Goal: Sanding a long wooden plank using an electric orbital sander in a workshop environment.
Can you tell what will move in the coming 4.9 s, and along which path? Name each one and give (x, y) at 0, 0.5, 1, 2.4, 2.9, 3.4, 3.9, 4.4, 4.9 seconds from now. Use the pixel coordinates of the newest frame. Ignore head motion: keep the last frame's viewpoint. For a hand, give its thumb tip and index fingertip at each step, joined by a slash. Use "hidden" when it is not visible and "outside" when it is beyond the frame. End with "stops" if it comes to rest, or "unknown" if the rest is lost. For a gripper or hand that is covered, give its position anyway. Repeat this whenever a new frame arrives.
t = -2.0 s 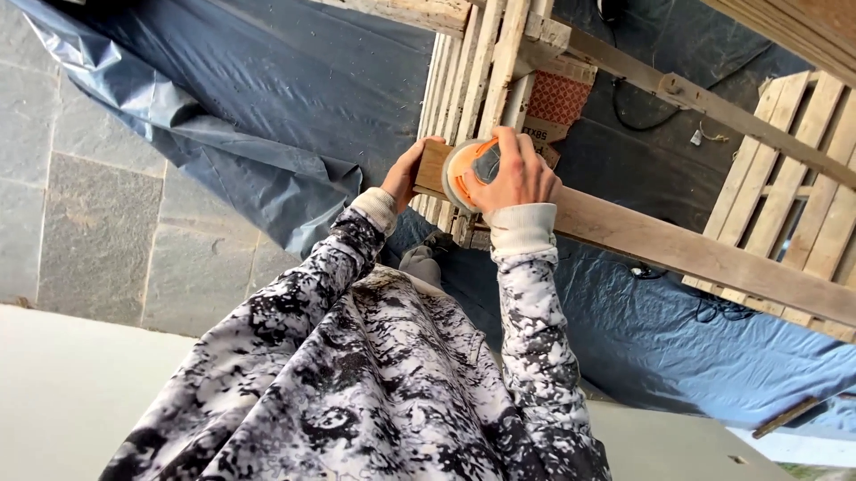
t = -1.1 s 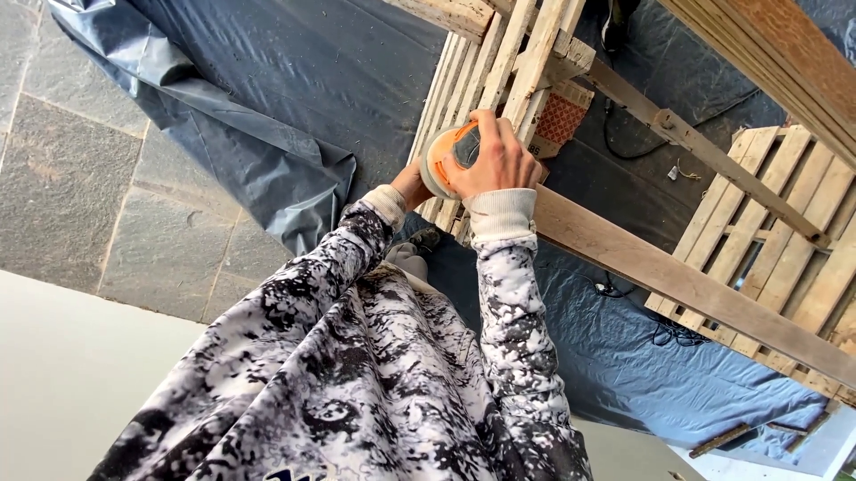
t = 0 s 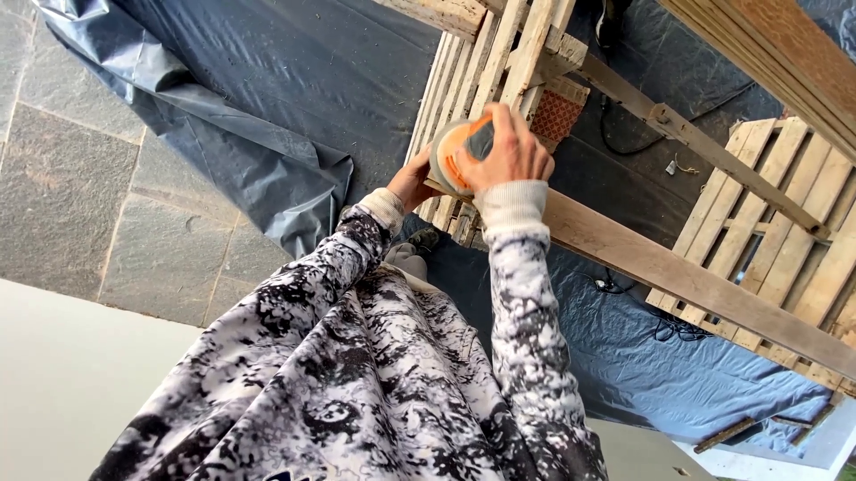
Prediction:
orange and grey orbital sander: (464, 154) (487, 179) (514, 174) (568, 199) (573, 214) (587, 231) (608, 246) (618, 238) (545, 198)
left hand: (436, 145)/(449, 138) (436, 143)/(449, 135) (448, 161)/(449, 136) (444, 162)/(444, 136) (444, 161)/(443, 134) (444, 160)/(444, 133) (441, 164)/(440, 137) (438, 162)/(438, 135) (444, 158)/(443, 125)
right hand: (464, 148)/(487, 117) (489, 174)/(511, 146) (514, 169)/(542, 139) (565, 197)/(597, 175) (576, 213)/(608, 192) (596, 226)/(629, 208) (619, 241)/(651, 227) (624, 232)/(655, 219) (539, 190)/(564, 174)

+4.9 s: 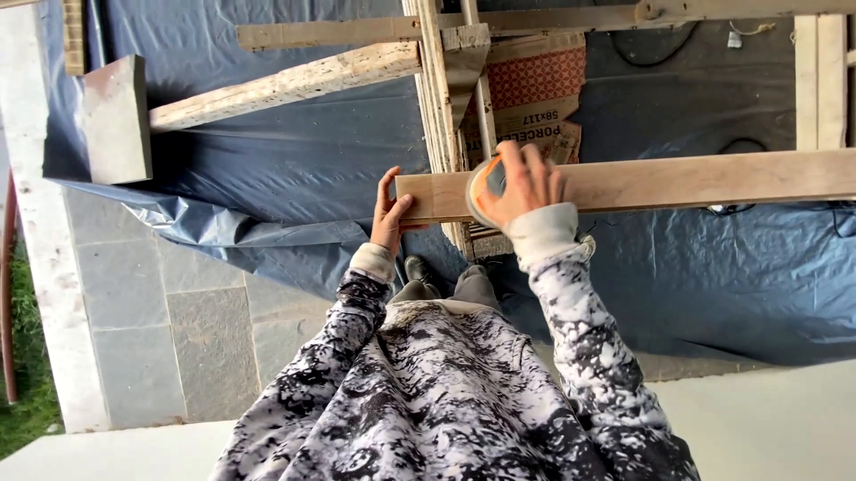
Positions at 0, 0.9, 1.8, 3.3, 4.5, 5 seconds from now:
orange and grey orbital sander: (495, 188) (408, 183) (409, 170) (502, 192) (737, 174) (846, 166)
left hand: (409, 196)/(396, 169) (363, 185)/(399, 172) (357, 184)/(401, 171) (408, 185)/(401, 173) (429, 180)/(414, 168) (613, 184)/(611, 155)
right hand: (486, 184)/(500, 157) (397, 183)/(401, 158) (396, 172)/(402, 143) (496, 197)/(511, 152) (740, 161)/(764, 147) (850, 153)/outside

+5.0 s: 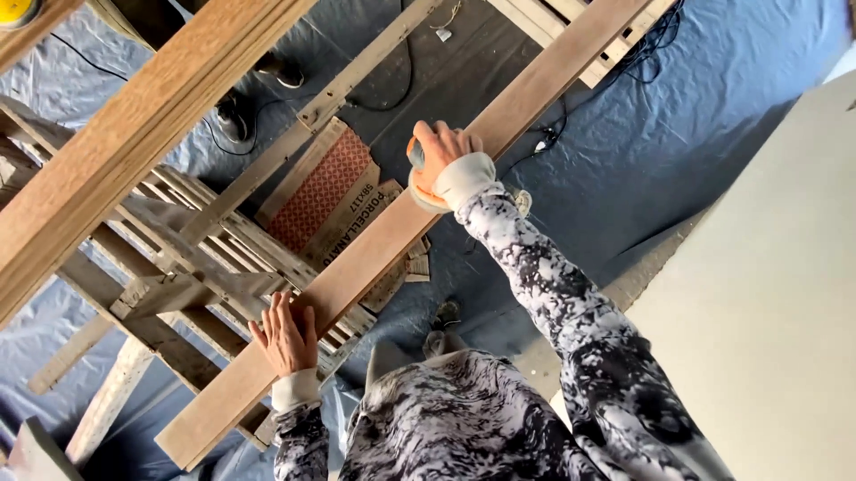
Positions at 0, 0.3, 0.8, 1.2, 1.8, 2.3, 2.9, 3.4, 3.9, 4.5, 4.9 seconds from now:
orange and grey orbital sander: (428, 175) (479, 128) (561, 46) outside outside outside outside outside outside outside outside
left hand: (306, 308)/(287, 290) (311, 301)/(291, 286) (313, 284)/(291, 266) (461, 199)/(425, 151) (568, 103)/(542, 44) (606, 59)/(583, 2) (601, 75)/(577, 29) (571, 113)/(545, 67) (573, 115)/(546, 67) (575, 113)/(549, 64) (620, 62)/(601, 8)
right hand: (420, 167)/(423, 142) (468, 124)/(477, 98) (551, 38)/(566, 19) outside outside outside outside outside outside outside outside

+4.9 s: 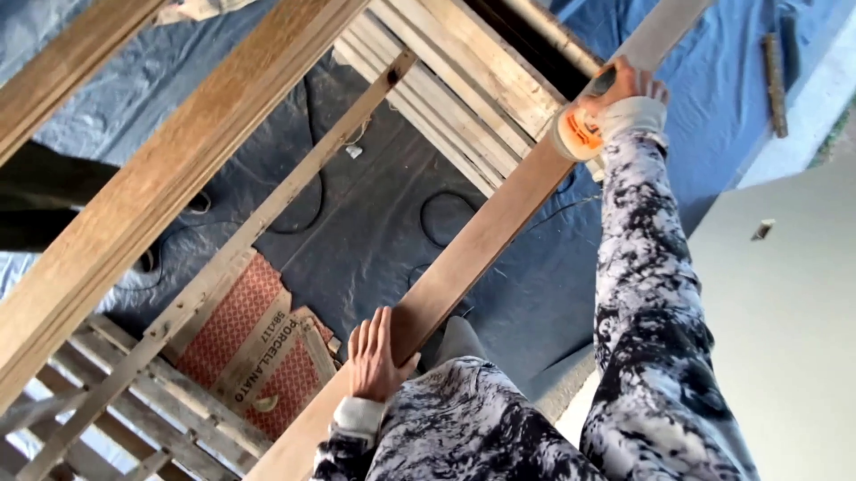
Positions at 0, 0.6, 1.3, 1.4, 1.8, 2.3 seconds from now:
orange and grey orbital sander: (587, 119) (626, 88) (686, 9) outside outside outside
left hand: (417, 358)/(387, 314) (505, 258)/(473, 213) (513, 249)/(480, 209) stops
right hand: (580, 104)/(618, 66) (614, 78)/(632, 53) outside outside outside outside

